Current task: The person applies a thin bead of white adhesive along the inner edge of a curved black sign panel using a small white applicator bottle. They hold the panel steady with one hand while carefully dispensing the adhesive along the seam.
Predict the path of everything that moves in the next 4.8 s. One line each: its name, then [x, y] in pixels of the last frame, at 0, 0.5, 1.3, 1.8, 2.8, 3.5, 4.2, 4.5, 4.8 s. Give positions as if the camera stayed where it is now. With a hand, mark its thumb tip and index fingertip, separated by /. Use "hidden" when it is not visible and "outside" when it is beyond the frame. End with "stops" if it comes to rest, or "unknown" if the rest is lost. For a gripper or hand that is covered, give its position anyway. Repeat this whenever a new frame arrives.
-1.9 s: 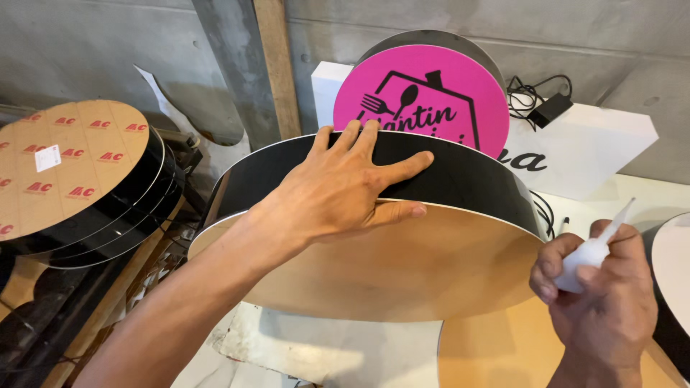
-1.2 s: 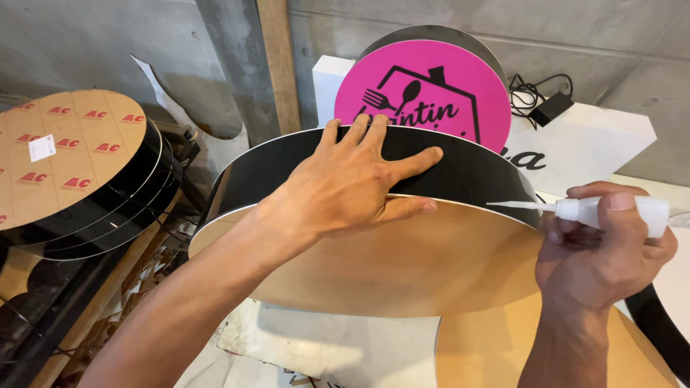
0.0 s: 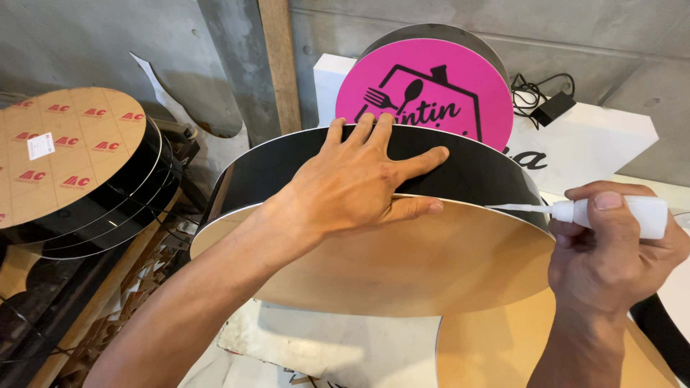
round black sign box with tan face: [372, 228] [372, 228] [376, 226] [378, 225] [397, 226] [411, 224] [405, 226] [401, 226] [397, 226]
small white glue bottle: [612, 214] [611, 235] [534, 238] [535, 239] [490, 225] [539, 233] [549, 234] [539, 231] [551, 228]
left hand: [437, 207]/[446, 149] [435, 206]/[445, 149] [441, 208]/[451, 150] [445, 208]/[457, 151] [444, 210]/[473, 135] [406, 203]/[410, 130] [399, 202]/[421, 144] [402, 202]/[425, 146] [401, 201]/[426, 149]
right hand: [603, 198]/[574, 202] [609, 232]/[639, 222] [493, 210]/[500, 199] [501, 211]/[502, 202] [454, 200]/[453, 182] [496, 198]/[501, 191] [509, 202]/[514, 191] [542, 232]/[550, 205] [566, 231]/[558, 210]

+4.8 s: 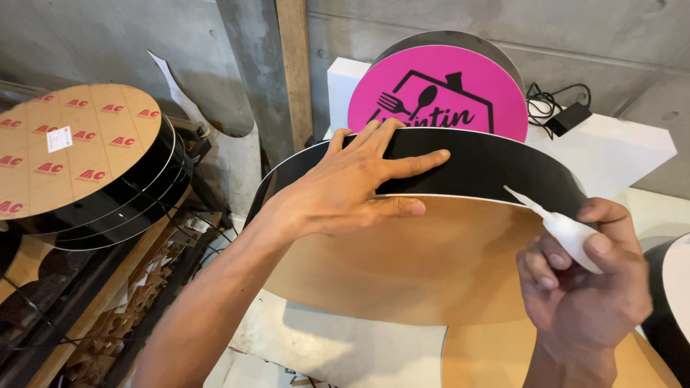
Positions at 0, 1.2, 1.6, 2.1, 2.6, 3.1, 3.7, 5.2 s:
round black sign box with tan face: [418, 232] [417, 235] [416, 235] [419, 237] [419, 237] [430, 235] [442, 235] [425, 246]
small white glue bottle: [577, 240] [611, 213] [629, 224] [569, 230] [628, 262] [550, 275] [516, 239] [586, 282]
left hand: [424, 208]/[449, 156] [427, 209]/[451, 160] [424, 208]/[450, 160] [429, 211]/[454, 161] [428, 210]/[452, 160] [437, 208]/[462, 160] [432, 226]/[455, 134] [428, 237]/[450, 171]
right hand: [593, 244]/[584, 223] [609, 203]/[585, 198] [634, 226]/[661, 213] [485, 195]/[594, 174] [574, 218]/[562, 233] [500, 240]/[506, 195] [477, 206]/[474, 192] [545, 239]/[541, 230]

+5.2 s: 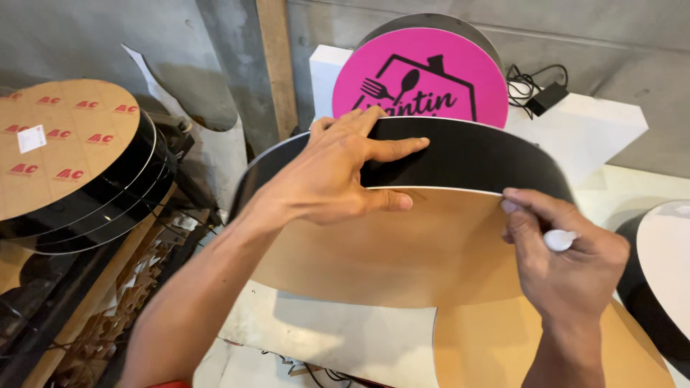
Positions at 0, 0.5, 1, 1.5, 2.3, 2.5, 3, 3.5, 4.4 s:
round black sign box with tan face: [408, 217] [365, 212] [377, 205] [376, 205] [375, 209] [375, 209] [376, 206] stops
small white glue bottle: [558, 239] [528, 243] [544, 248] [577, 231] [596, 199] [597, 196] [606, 198] stops
left hand: [410, 206]/[428, 142] [436, 201]/[454, 149] [467, 200]/[481, 142] [461, 199]/[474, 145] [463, 200]/[475, 145] [460, 200]/[473, 145] [464, 197]/[479, 143] stops
right hand: [520, 203]/[516, 193] [495, 205]/[493, 195] [516, 208]/[513, 199] [565, 250]/[592, 214] [599, 200]/[593, 184] [605, 193]/[600, 187] [611, 184]/[582, 190] [601, 187]/[575, 191] [600, 182]/[587, 187]

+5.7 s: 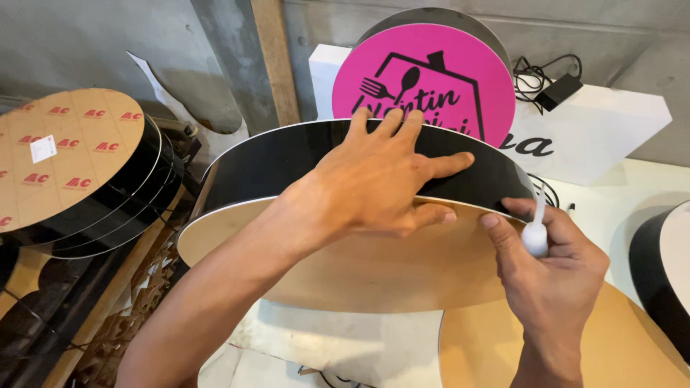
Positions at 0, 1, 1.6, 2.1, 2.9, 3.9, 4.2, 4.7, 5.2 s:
round black sign box with tan face: [363, 221] [364, 220] [371, 219] [393, 215] [394, 218] [374, 221] [372, 221] stops
small white glue bottle: [535, 237] [537, 236] [542, 240] [532, 248] [517, 242] [558, 230] [590, 208] [570, 196] [578, 197]
left hand: [455, 216]/[473, 155] [455, 216]/[473, 158] [400, 218]/[419, 114] [372, 218]/[367, 122] [406, 213]/[400, 126] [397, 213]/[390, 130] stops
right hand: [493, 214]/[506, 207] [494, 211]/[503, 214] [502, 213]/[515, 199] [493, 222]/[511, 194] [482, 211]/[491, 201] [578, 231]/[564, 213] [598, 202]/[576, 193] [568, 174]/[543, 182] [572, 177]/[559, 190]

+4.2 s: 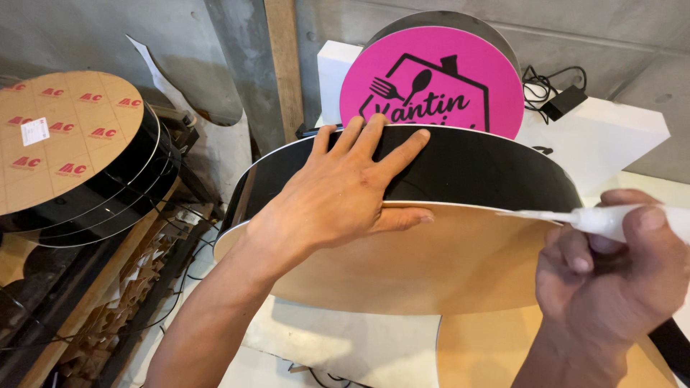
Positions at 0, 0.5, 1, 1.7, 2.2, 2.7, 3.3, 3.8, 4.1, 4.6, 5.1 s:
round black sign box with tan face: [401, 225] [399, 223] [398, 222] [406, 222] [414, 224] [418, 225] [422, 228] [424, 227] [424, 231] [410, 233] [388, 228]
small white glue bottle: [631, 223] [609, 210] [614, 211] [541, 247] [528, 243] [532, 244] [536, 244] [549, 242] [558, 246] [612, 279] [603, 303]
left hand: [429, 217]/[423, 133] [431, 217]/[425, 132] [432, 217]/[425, 132] [433, 218]/[429, 134] [434, 221]/[434, 137] [439, 220]/[440, 138] [440, 224]/[442, 139] [325, 234]/[309, 132] [330, 232]/[318, 143] [367, 243]/[372, 146] [432, 251]/[451, 156]
right hand: [642, 218]/[613, 208] [610, 188]/[580, 195] [610, 191]/[593, 203] [490, 219]/[523, 192] [487, 209]/[495, 198] [489, 211]/[504, 198] [496, 213]/[512, 194] [504, 211]/[522, 191] [512, 210]/[529, 195] [570, 235]/[583, 220] [572, 268]/[575, 255]

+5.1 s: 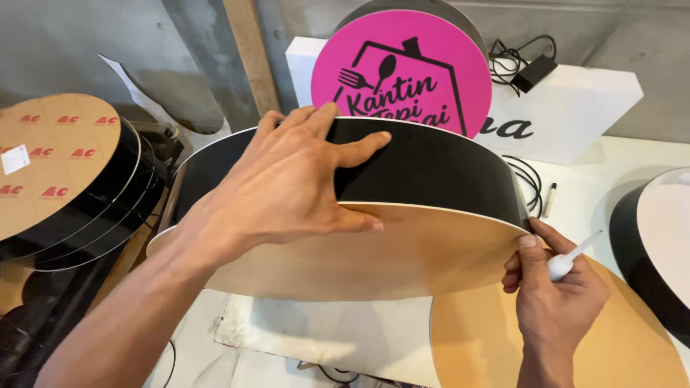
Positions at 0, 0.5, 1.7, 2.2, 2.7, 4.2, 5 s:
round black sign box with tan face: [343, 214] [371, 212] [370, 209] [366, 211] stops
small white glue bottle: [560, 265] [530, 244] [622, 249] [642, 220] [622, 222] [585, 239] [543, 231]
left hand: [378, 232]/[388, 136] [435, 221]/[443, 132] [437, 212]/[445, 134] [434, 213]/[441, 135] [437, 213]/[445, 134] [438, 212]/[444, 134] [433, 211]/[446, 142]
right hand: [528, 235]/[532, 222] [493, 213]/[501, 199] [640, 254]/[626, 235] [648, 226]/[636, 209] [625, 205]/[603, 216] [568, 242]/[604, 214] [499, 208]/[506, 195]

